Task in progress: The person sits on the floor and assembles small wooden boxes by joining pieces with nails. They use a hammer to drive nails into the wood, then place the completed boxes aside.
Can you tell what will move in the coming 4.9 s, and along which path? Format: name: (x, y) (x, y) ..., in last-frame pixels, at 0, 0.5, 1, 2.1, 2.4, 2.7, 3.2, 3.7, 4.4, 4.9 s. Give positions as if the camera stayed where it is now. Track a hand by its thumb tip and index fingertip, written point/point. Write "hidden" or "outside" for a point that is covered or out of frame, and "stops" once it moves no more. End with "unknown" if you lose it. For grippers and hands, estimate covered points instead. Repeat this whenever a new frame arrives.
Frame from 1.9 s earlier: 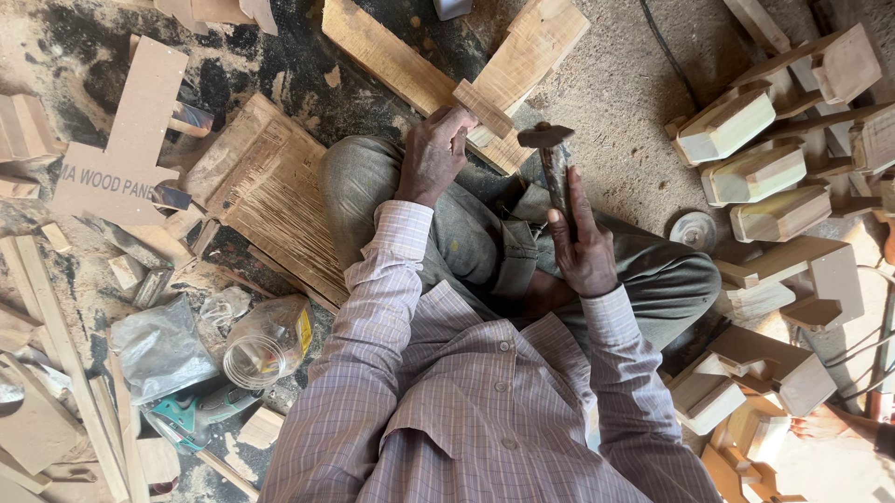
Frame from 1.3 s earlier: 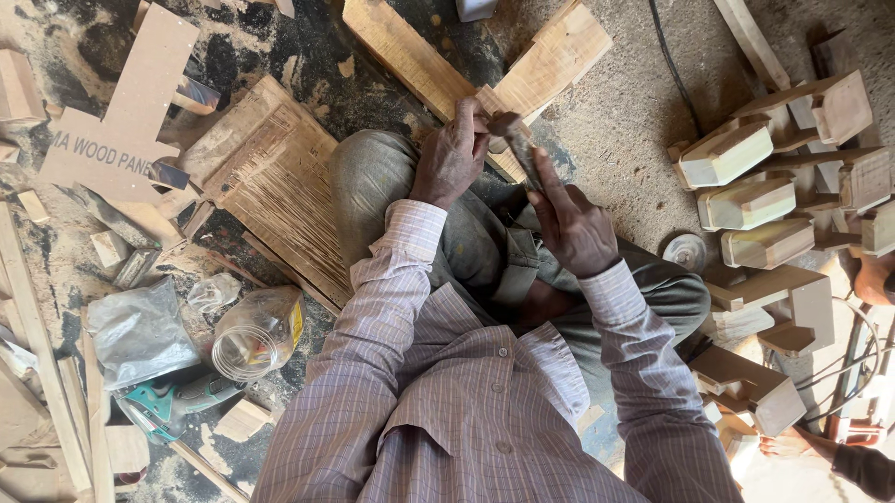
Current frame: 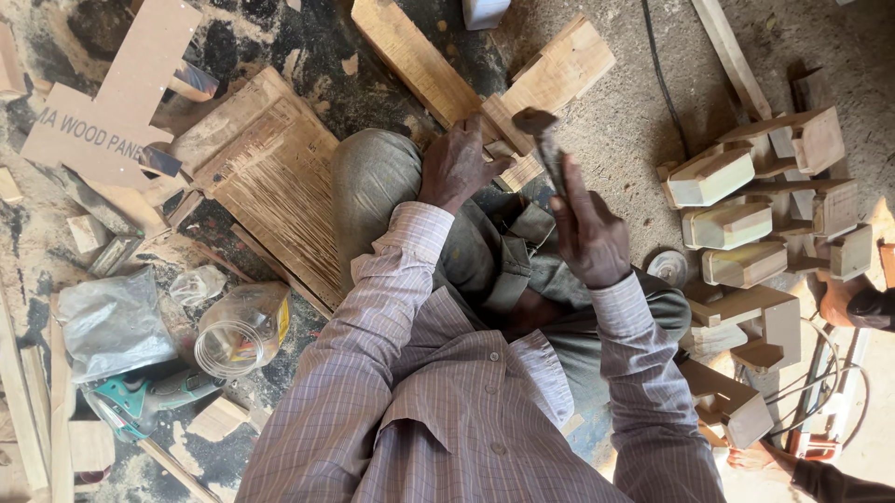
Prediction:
small hammer: (547, 151) (582, 169) (520, 159) (536, 159) (523, 153) (522, 154) (524, 162) (592, 235) (583, 230) (581, 228)
left hand: (514, 165)/(475, 116) (516, 165)/(477, 127) (514, 161)/(478, 125) (515, 160)/(478, 128) (515, 163)/(480, 133) (512, 165)/(480, 131) (510, 165)/(474, 129) (470, 156)/(458, 113) outside outside
right hand: (557, 201)/(576, 162) (562, 203)/(581, 169) (540, 208)/(547, 174) (543, 203)/(550, 170) (540, 202)/(550, 164) (533, 202)/(545, 164) (535, 209)/(551, 165) (579, 264)/(602, 238) (573, 258)/(588, 237) (572, 257)/(586, 237)

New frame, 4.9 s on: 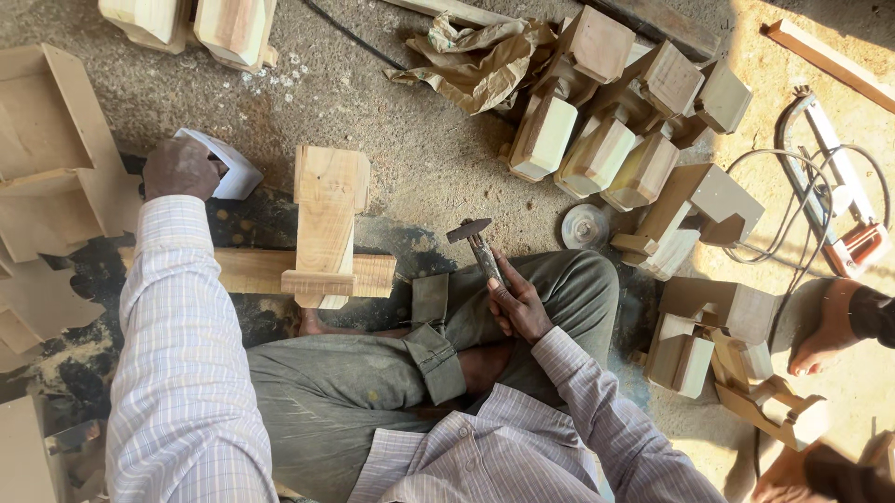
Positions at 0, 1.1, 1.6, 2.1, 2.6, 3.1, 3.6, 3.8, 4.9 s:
small hammer: (481, 250) (469, 248) (467, 246) (460, 248) (454, 253) (453, 254) (453, 255) (452, 253) (475, 231)
thin metal nail: hidden hidden hidden hidden hidden hidden (475, 81) (481, 82) (268, 260)
left hand: (220, 158)/(201, 156) (243, 258)/(230, 233) (364, 290)/(361, 270) (479, 175)/(476, 179) (472, 76)/(469, 75) (470, 76)/(473, 72) (490, 83)/(487, 80) (496, 82)/(493, 80) (267, 263)/(258, 250)
right hand: (490, 284)/(494, 250) (478, 278)/(479, 245) (474, 275)/(474, 240) (467, 279)/(467, 244) (463, 284)/(461, 252) (464, 287)/(461, 256) (464, 287)/(461, 257) (464, 286)/(461, 255) (485, 263)/(483, 233)

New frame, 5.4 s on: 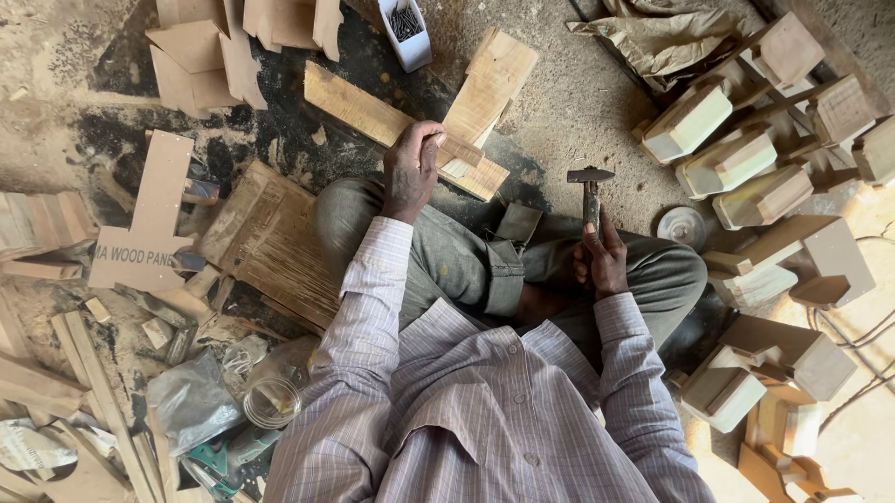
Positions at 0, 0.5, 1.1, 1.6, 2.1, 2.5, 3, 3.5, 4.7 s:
small hammer: (590, 200) (589, 205) (587, 209) (556, 180) (506, 134) (494, 141) (507, 129) (512, 134) (541, 105)
thin metal nail: (443, 136) (461, 133) (458, 146) (463, 143) (467, 145) (467, 143) (470, 144) (473, 141) hidden
left hand: (437, 133)/(438, 125) (456, 130)/(456, 126) (454, 145)/(455, 141) (460, 143)/(460, 141) (465, 143)/(465, 140) (464, 142)/(464, 141) (465, 142)/(467, 142) (469, 143)/(469, 143) (492, 194)/(458, 109)
right hand: (588, 227)/(599, 203) (587, 234)/(597, 213) (588, 238)/(595, 216) (562, 221)/(582, 182) (524, 184)/(531, 137) (524, 187)/(526, 141) (528, 180)/(535, 133) (529, 184)/(533, 140) (555, 175)/(577, 121)

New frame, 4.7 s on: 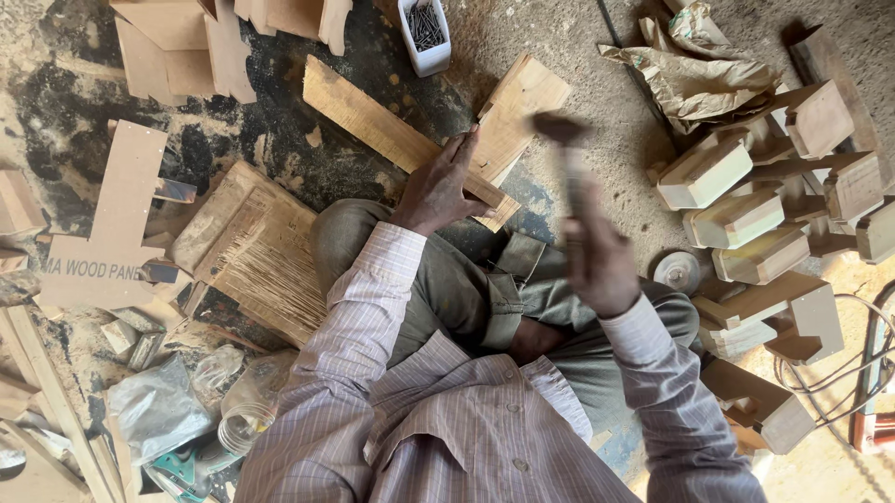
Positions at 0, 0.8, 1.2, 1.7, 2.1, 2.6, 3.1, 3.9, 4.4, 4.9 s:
small hammer: (571, 158) (567, 170) (523, 169) (555, 171) (565, 186) (563, 208) (562, 203) (643, 183) (536, 183) (534, 159)
left hand: (496, 220)/(470, 126) (494, 215)/(470, 124) (496, 215)/(470, 124) (483, 192)/(468, 107) (481, 174)/(466, 86) (482, 178)/(464, 86) (485, 181)/(464, 86) (476, 197)/(456, 111) (492, 206)/(464, 118) (497, 208)/(467, 121)
right hand: (574, 233)/(607, 184) (560, 231)/(582, 183) (565, 229)/(594, 186) (559, 226)/(582, 184) (560, 213)/(588, 182) (559, 229)/(584, 200) (553, 231)/(579, 202) (621, 216)/(645, 194) (550, 231)/(570, 189) (552, 221)/(570, 177)

